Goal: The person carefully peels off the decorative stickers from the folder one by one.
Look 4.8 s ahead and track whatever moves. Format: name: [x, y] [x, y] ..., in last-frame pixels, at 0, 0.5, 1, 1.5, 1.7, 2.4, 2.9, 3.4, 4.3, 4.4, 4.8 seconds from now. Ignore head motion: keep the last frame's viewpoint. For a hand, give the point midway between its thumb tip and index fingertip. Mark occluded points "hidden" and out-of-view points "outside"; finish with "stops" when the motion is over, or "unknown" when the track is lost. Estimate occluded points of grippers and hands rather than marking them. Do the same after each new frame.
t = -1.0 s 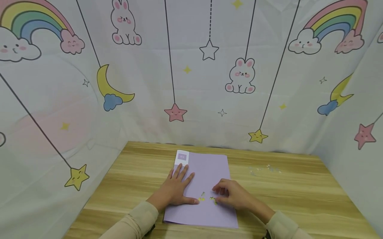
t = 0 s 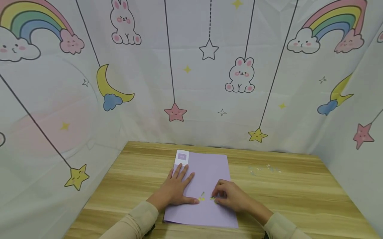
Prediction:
dark green and yellow sticker: [213, 199] [213, 200] [214, 200] [214, 199] [214, 198] [214, 197] [222, 190] [230, 183] [253, 170] [256, 168] [263, 168]
right hand: [210, 197] [211, 198] [211, 197] [210, 195] [211, 195] [212, 194] [218, 185] [227, 180] [250, 168] [253, 167] [260, 169]

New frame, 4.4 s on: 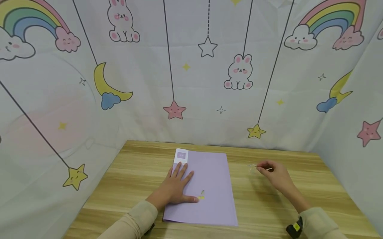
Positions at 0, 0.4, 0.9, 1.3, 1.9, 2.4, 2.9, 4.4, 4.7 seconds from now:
dark green and yellow sticker: [256, 167] [262, 166] [261, 173] [260, 173] [260, 174] [260, 173] [260, 172] hidden hidden
right hand: [252, 166] [259, 167] [258, 173] [257, 172] [256, 173] [256, 174] [257, 173] [251, 163] [248, 164]

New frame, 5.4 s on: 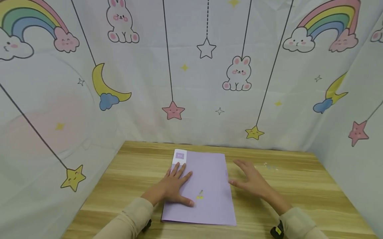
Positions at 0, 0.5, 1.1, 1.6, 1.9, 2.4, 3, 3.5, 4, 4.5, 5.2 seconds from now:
yellow sticker with green tip: [200, 195] [200, 195] [200, 195] [200, 195] [200, 195] [201, 195] [201, 195] [201, 195] [201, 195] [202, 191] [209, 190]
right hand: [227, 169] [212, 175] [200, 186] [198, 190] [199, 191] [200, 191] [200, 192] [199, 192] [199, 192] [201, 188] [208, 189]

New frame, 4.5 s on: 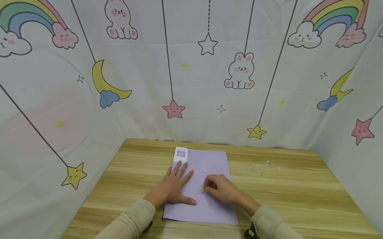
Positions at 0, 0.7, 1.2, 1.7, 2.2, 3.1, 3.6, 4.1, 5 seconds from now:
yellow sticker with green tip: [202, 190] [209, 189] [213, 186] [221, 180] [236, 172] [267, 165] [272, 172] stops
right hand: [202, 188] [209, 189] [211, 186] [220, 180] [233, 172] [264, 163] [268, 168] [266, 170] [267, 172]

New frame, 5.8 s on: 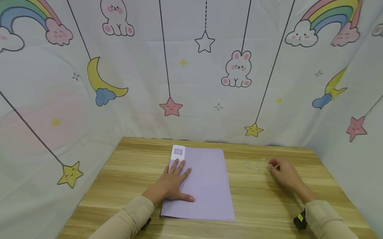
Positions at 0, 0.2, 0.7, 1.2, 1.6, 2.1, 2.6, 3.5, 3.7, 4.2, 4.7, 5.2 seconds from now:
lavender folder: [197, 181] [197, 181] [197, 181] [198, 179] [198, 179] [197, 180] [194, 178] [191, 159] [194, 153] [203, 141] [203, 149] [205, 161]
left hand: [189, 181] [189, 181] [189, 167] [174, 170] [175, 172] [173, 172] [169, 167] [174, 137] [179, 133] [192, 137] [195, 151] [200, 171]
right hand: [264, 164] [260, 160] [251, 158] [239, 166] [228, 175] [218, 184] [212, 190] [208, 176] [212, 166] [227, 147] [243, 139] [241, 152]

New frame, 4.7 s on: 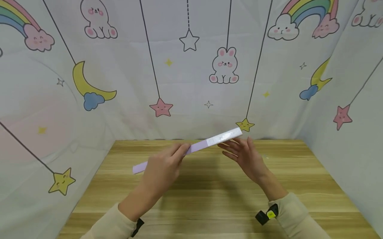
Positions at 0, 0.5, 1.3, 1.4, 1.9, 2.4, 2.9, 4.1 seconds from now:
lavender folder: [193, 147] [196, 159] [196, 175] [196, 175] [195, 180] [195, 181] [194, 181] [191, 179]
left hand: [185, 150] [191, 169] [189, 193] [189, 194] [189, 200] [194, 201] [186, 180] [165, 170]
right hand: [232, 135] [232, 148] [228, 170] [228, 172] [226, 179] [227, 180] [226, 181] [211, 201]

